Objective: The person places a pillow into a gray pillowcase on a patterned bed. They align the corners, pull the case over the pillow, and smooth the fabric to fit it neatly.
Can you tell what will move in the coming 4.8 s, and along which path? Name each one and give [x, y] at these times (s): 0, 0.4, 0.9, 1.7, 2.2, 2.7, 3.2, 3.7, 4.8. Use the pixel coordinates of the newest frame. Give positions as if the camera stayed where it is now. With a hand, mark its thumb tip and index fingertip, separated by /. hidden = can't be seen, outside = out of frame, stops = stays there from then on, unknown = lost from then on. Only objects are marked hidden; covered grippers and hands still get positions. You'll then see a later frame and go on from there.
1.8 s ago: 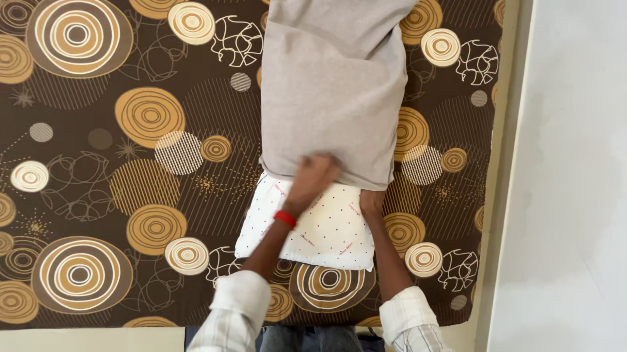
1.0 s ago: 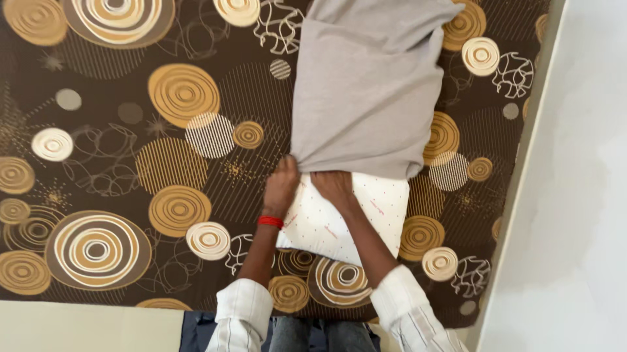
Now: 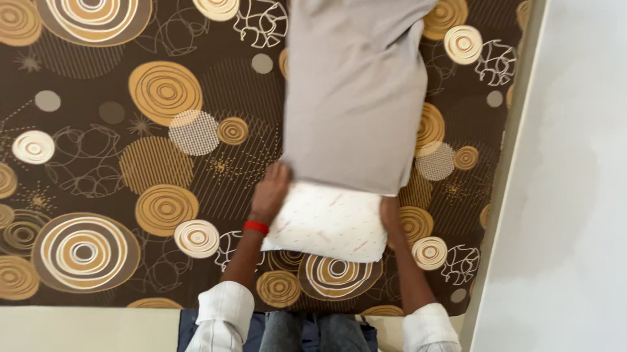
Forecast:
gray pillowcase: [355, 93] [351, 91] [344, 91] [349, 91] [351, 93] [354, 84] [348, 74] [346, 77] [335, 83]
white dotted pillow: [328, 220] [334, 223] [329, 222] [331, 223] [332, 226] [341, 202] [333, 197] stops
left hand: [280, 179]/[283, 170] [280, 182]/[284, 160] [275, 179]/[279, 164] [283, 182]/[283, 168] [288, 187]/[287, 169] [289, 163]/[289, 147] [289, 156]/[287, 149] [284, 156]/[282, 145] [281, 178]/[281, 164]
right hand: [386, 184]/[383, 178] [400, 182]/[404, 188] [389, 187]/[390, 175] [391, 191]/[400, 181] [398, 196]/[402, 186] [405, 175]/[405, 167] [398, 165]/[400, 157] [392, 175]/[396, 159] [395, 163]/[394, 157]

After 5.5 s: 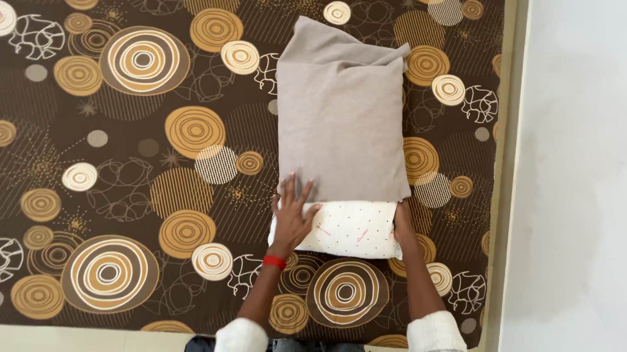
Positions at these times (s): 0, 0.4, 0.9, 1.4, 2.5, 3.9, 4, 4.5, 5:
gray pillowcase: [341, 119] [323, 61] [310, 125] [312, 119] [360, 39] [332, 94] [332, 93] [332, 100] [333, 106]
white dotted pillow: [345, 227] [355, 208] [351, 228] [333, 230] [354, 153] [342, 205] [341, 204] [334, 209] [331, 212]
left hand: [318, 204]/[309, 179] [335, 180]/[344, 162] [275, 226]/[290, 224] [307, 211]/[300, 193] [283, 119]/[274, 101] [295, 192]/[302, 175] [296, 180]/[304, 163] [277, 198]/[276, 187] [274, 197]/[278, 185]
right hand: [390, 197]/[387, 192] [367, 150]/[361, 123] [301, 225]/[289, 208] [334, 198]/[330, 185] [422, 136]/[429, 114] [317, 185]/[322, 178] [313, 178]/[321, 173] [322, 178]/[330, 167] [346, 196]/[355, 184]

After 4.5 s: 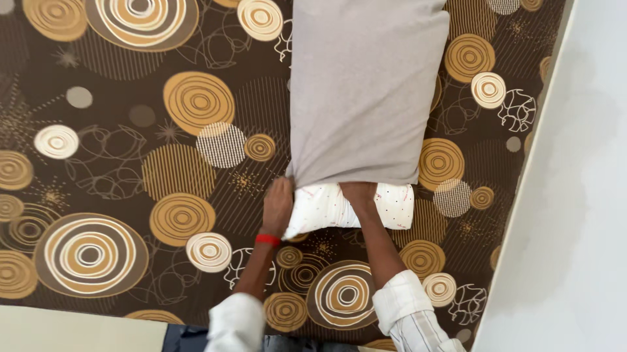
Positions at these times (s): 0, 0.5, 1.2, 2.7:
gray pillowcase: [362, 86] [365, 95] [367, 97] outside
white dotted pillow: [348, 206] [346, 212] [353, 204] outside
right hand: [338, 171]/[348, 160] [365, 196]/[376, 184] [413, 177]/[418, 159] outside

